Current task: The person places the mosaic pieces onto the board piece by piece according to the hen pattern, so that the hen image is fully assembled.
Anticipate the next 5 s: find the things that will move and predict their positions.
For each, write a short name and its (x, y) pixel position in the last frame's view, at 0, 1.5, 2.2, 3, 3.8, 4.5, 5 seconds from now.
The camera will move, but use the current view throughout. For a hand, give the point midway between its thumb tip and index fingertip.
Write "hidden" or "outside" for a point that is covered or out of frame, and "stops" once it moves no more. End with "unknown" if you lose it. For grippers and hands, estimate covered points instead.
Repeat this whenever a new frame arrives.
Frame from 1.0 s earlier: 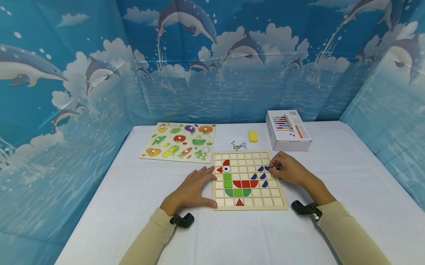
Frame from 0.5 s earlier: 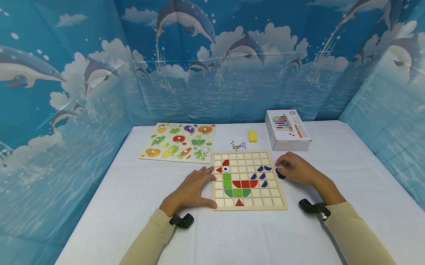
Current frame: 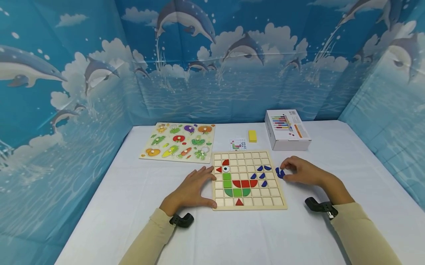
blue semicircle mosaic piece: (282, 172) (285, 168) (284, 167) (275, 170) (269, 174) stops
right hand: (288, 174) (292, 169) (293, 170) (285, 172) (279, 176) stops

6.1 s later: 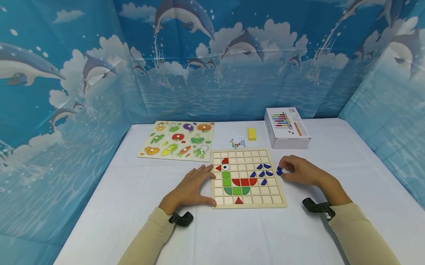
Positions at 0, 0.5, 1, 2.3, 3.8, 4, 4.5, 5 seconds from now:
blue semicircle mosaic piece: (280, 173) (281, 172) (280, 173) (273, 176) (270, 180) stops
right hand: (287, 173) (288, 174) (287, 175) (282, 179) (279, 183) (279, 183) (280, 182) (285, 170)

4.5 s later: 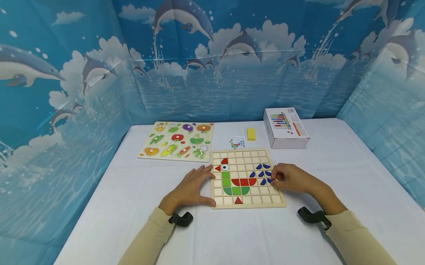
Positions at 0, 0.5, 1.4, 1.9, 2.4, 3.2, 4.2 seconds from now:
blue semicircle mosaic piece: (275, 166) (275, 166) (276, 164) (275, 164) (275, 164) (277, 168) (273, 187)
right hand: (279, 182) (284, 170) (283, 166) (283, 165) (284, 166) (286, 170) (281, 188)

